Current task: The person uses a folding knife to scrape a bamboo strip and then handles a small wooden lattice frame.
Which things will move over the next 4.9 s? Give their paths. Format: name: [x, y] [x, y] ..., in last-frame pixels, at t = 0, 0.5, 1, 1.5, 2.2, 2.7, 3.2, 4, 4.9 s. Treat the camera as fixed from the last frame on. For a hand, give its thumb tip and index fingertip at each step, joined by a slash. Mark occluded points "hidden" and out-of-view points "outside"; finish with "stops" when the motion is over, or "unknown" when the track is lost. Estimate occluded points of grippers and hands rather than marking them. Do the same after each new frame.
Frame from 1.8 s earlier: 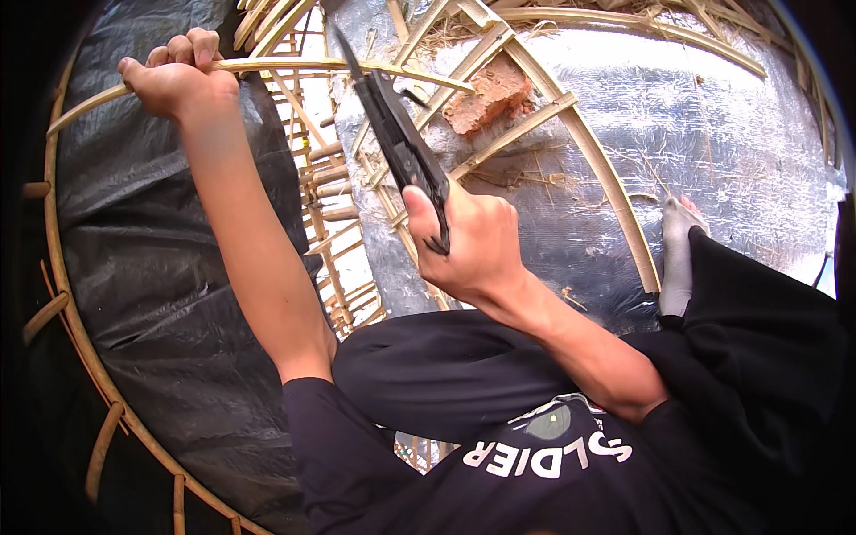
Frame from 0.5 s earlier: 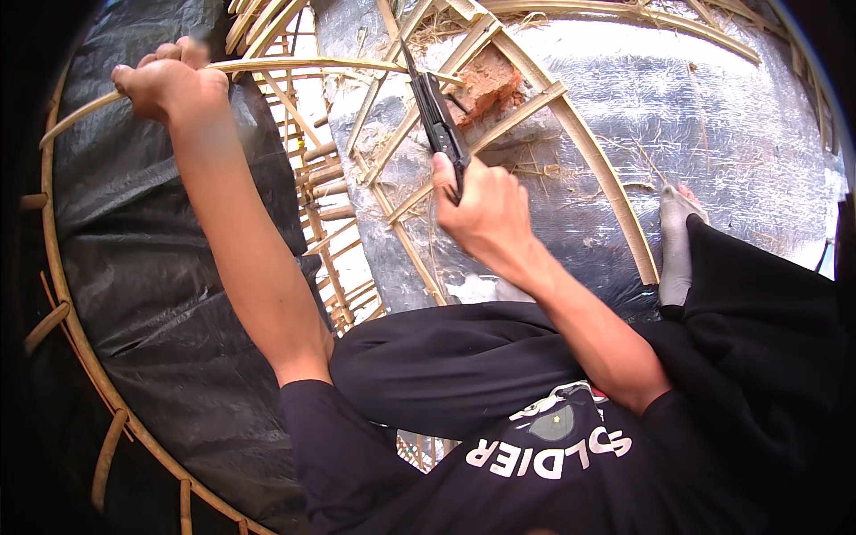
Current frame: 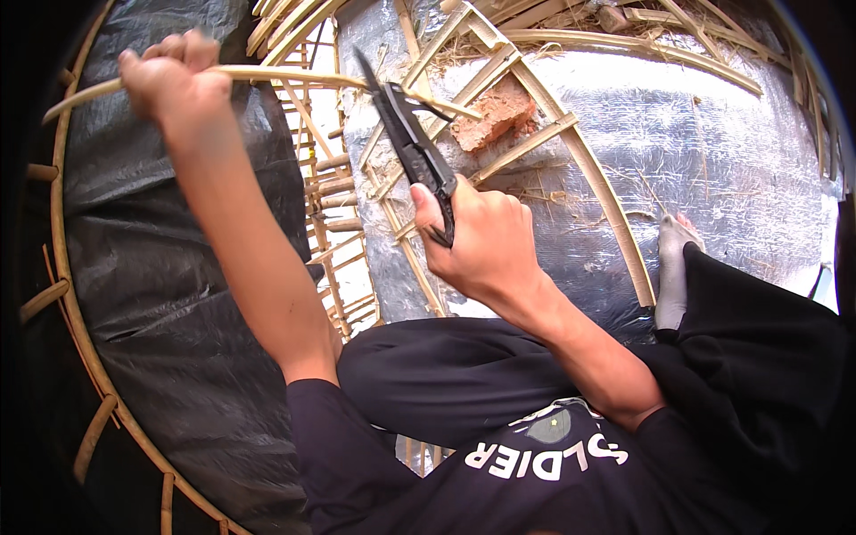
black folding knife: [408, 138] [427, 121] [430, 111] [396, 116] [422, 98] [367, 124] [419, 86] [466, 88] [549, 1]
flat bamboo strip: [254, 72] [234, 83] [229, 81] [245, 79] [185, 109] [209, 74] [203, 74] [186, 63] [389, 16]
left hand: [122, 61]/[152, 68] [78, 124]/[107, 129] [62, 134]/[83, 156] [80, 110]/[98, 137] [41, 229]/[57, 248] unknown
right hand: [422, 192]/[455, 212] [439, 177]/[463, 197] [435, 176]/[463, 182] [415, 188]/[448, 196] [433, 165]/[454, 183] [410, 214]/[437, 198] [428, 170]/[458, 168] [470, 136]/[487, 189] [652, 97]/[593, 142]

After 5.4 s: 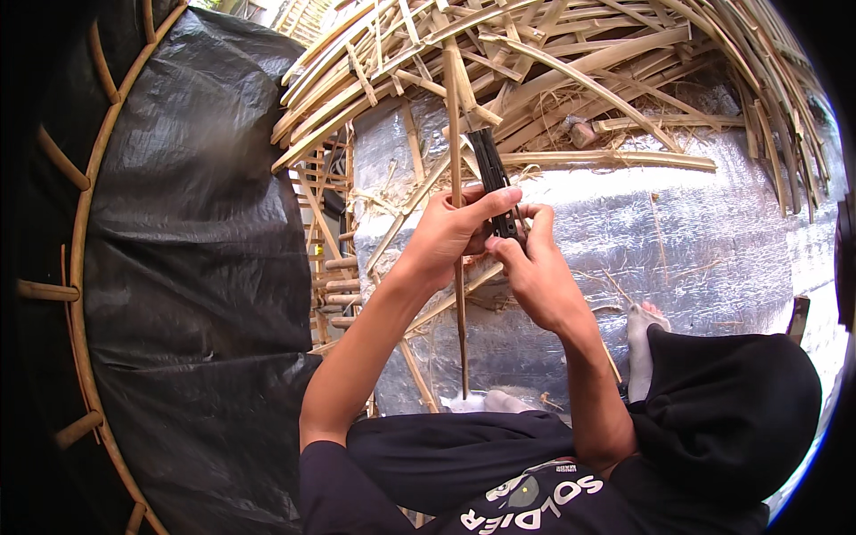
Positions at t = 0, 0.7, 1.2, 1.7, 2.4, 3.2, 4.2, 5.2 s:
black folding knife: [490, 167] [502, 168] [396, 246] [408, 237] [456, 210] [400, 239] [424, 223] [447, 199]
flat bamboo strip: [457, 207] [449, 231] [299, 197] [282, 210] [285, 197] [297, 198] [259, 185] [286, 208]
left hand: [512, 190]/[516, 197] [487, 169]/[506, 189] [192, 152]/[232, 195] [172, 180]/[215, 225] [168, 172]/[207, 215] [199, 170]/[238, 219] [130, 202]/[162, 236] [138, 202]/[184, 254]
right hand: [493, 233]/[509, 226] [500, 222]/[505, 218] [407, 307]/[429, 288] [414, 299]/[440, 291] [451, 254]/[472, 266] [418, 295]/[440, 297] [427, 277]/[442, 283] [455, 251]/[474, 261]

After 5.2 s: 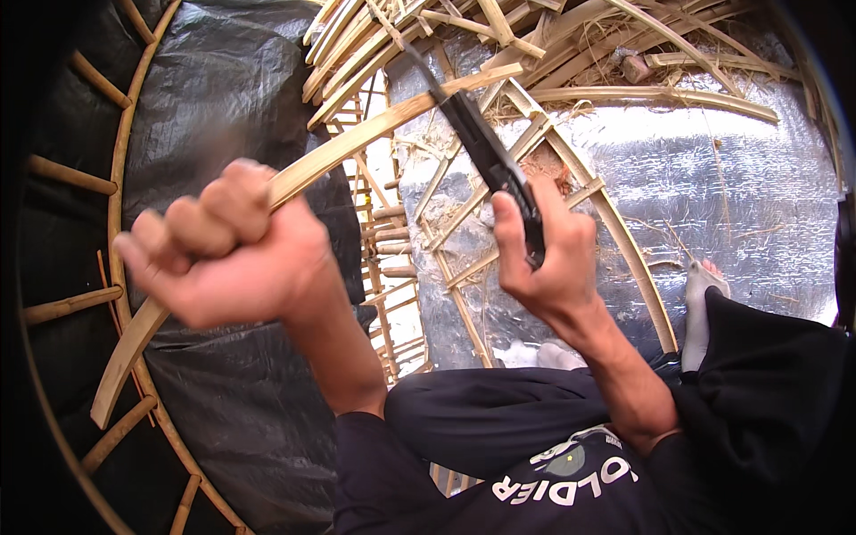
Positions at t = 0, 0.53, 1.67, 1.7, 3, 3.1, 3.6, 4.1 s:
black folding knife: [481, 144] [407, 200] [468, 152] [481, 140] [430, 171] [428, 178] [480, 142] [439, 173]
flat bamboo strip: [288, 183] [317, 165] [289, 188] [295, 184] [284, 171] [287, 169] [298, 159] [297, 170]
left hand: [126, 223]/[186, 257] [171, 185]/[222, 225] [125, 235]/[197, 269] [115, 247]/[188, 279] [135, 214]/[186, 248] [134, 213]/[188, 245] [119, 224]/[172, 251] [140, 202]/[187, 249]
right hand: [495, 204]/[518, 215] [444, 268]/[468, 255] [480, 214]/[500, 214] [494, 194]/[512, 198] [459, 236]/[482, 224] [450, 251]/[475, 227] [491, 209]/[509, 206] [462, 243]/[486, 237]

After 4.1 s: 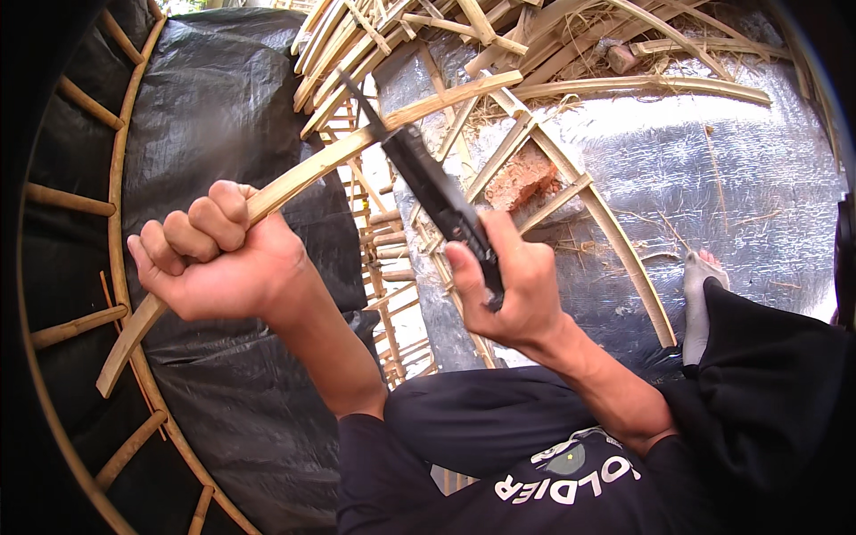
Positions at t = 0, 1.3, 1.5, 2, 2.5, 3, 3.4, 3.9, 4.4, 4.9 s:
black folding knife: [425, 181] [438, 151] [510, 149] [569, 91] [505, 100] [529, 106] [531, 108] [626, 79] [514, 135] [528, 129]
flat bamboo strip: [285, 186] [252, 189] [273, 172] [407, 150] [452, 167] [453, 173] [459, 170] [473, 205] [427, 199] [453, 183]
left hand: [137, 227]/[184, 268] [121, 233]/[157, 264] [180, 146]/[228, 177] [332, 69]/[408, 93] [442, 71]/[474, 133] [458, 78]/[471, 144] [470, 82]/[478, 146] [511, 140]/[494, 200] [450, 107]/[452, 156] [471, 92]/[475, 147]
right hand: [452, 249]/[476, 242] [460, 225]/[474, 215] [519, 196]/[511, 200] [580, 143]/[560, 159] [541, 168]/[556, 140] [555, 169]/[568, 143] [553, 170]/[570, 146] [621, 112]/[623, 125] [537, 180]/[550, 167] [544, 181]/[560, 163]

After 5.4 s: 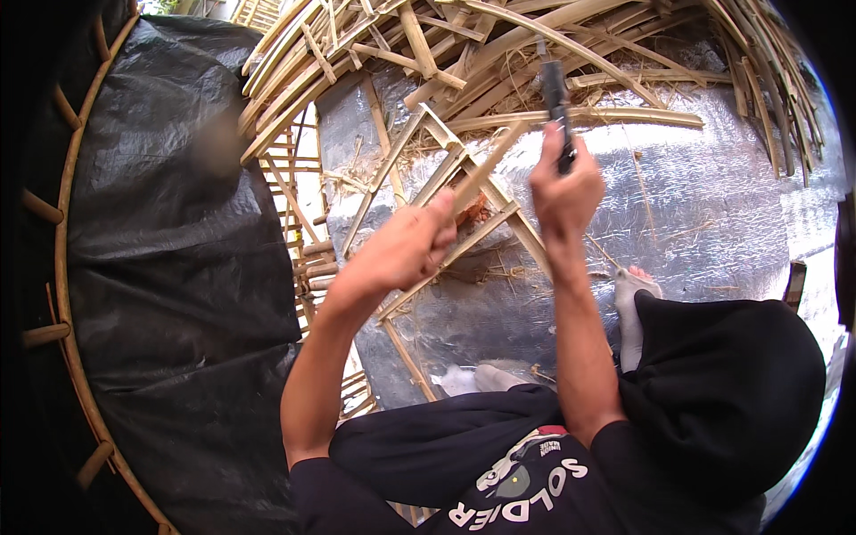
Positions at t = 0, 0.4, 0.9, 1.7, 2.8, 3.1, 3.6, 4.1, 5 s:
black folding knife: [555, 100] [530, 123] [484, 155] [435, 144] [445, 132] [408, 193] [355, 226] [318, 239] [293, 244]
flat bamboo strip: [417, 247] [376, 223] [395, 175] [400, 183] [199, 212] [211, 192] [217, 193] [202, 196] [187, 192]
left hand: [451, 187]/[437, 245] [409, 153]/[408, 191] [419, 95]/[413, 104] [420, 352]/[315, 251] [90, 213]/[104, 204] [101, 191]/[104, 176] [85, 215]/[98, 178] [76, 219]/[83, 183] [67, 217]/[76, 178]
right hand: [551, 130]/[547, 148] [539, 148]/[519, 165] [470, 184]/[462, 198] [420, 166]/[391, 197] [460, 157]/[435, 184] [441, 205]/[399, 223] [401, 238]/[358, 259] [377, 255]/[326, 283] [366, 266]/[326, 296]

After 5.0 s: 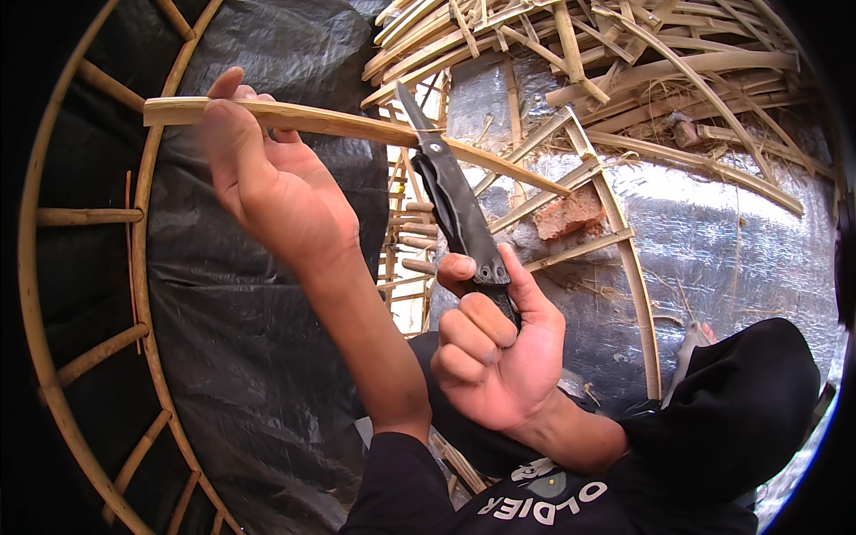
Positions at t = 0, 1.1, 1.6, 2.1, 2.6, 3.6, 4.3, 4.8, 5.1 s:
black folding knife: [455, 207] [482, 227] [480, 226] [469, 231] [451, 237] [481, 211] [525, 217] [538, 239] [510, 251]
flat bamboo strip: [364, 127] [383, 142] [388, 158] [387, 159] [388, 160] [364, 131] [372, 124] [389, 160] [379, 186]
left hand: [214, 110]/[228, 76] [203, 92]/[250, 92] [215, 123]/[236, 120] [207, 129]/[240, 126] [207, 129]/[244, 128] [210, 115]/[270, 88] [211, 99]/[266, 90] [214, 135]/[251, 157] [176, 220]/[236, 202]
right hand: [511, 247]/[476, 263] [457, 275]/[471, 264] [471, 276]/[486, 263] [460, 282]/[477, 267] [448, 288]/[466, 269] [470, 255]/[483, 259] [524, 254]/[531, 258] [531, 276]/[539, 276] [513, 291]/[524, 287]

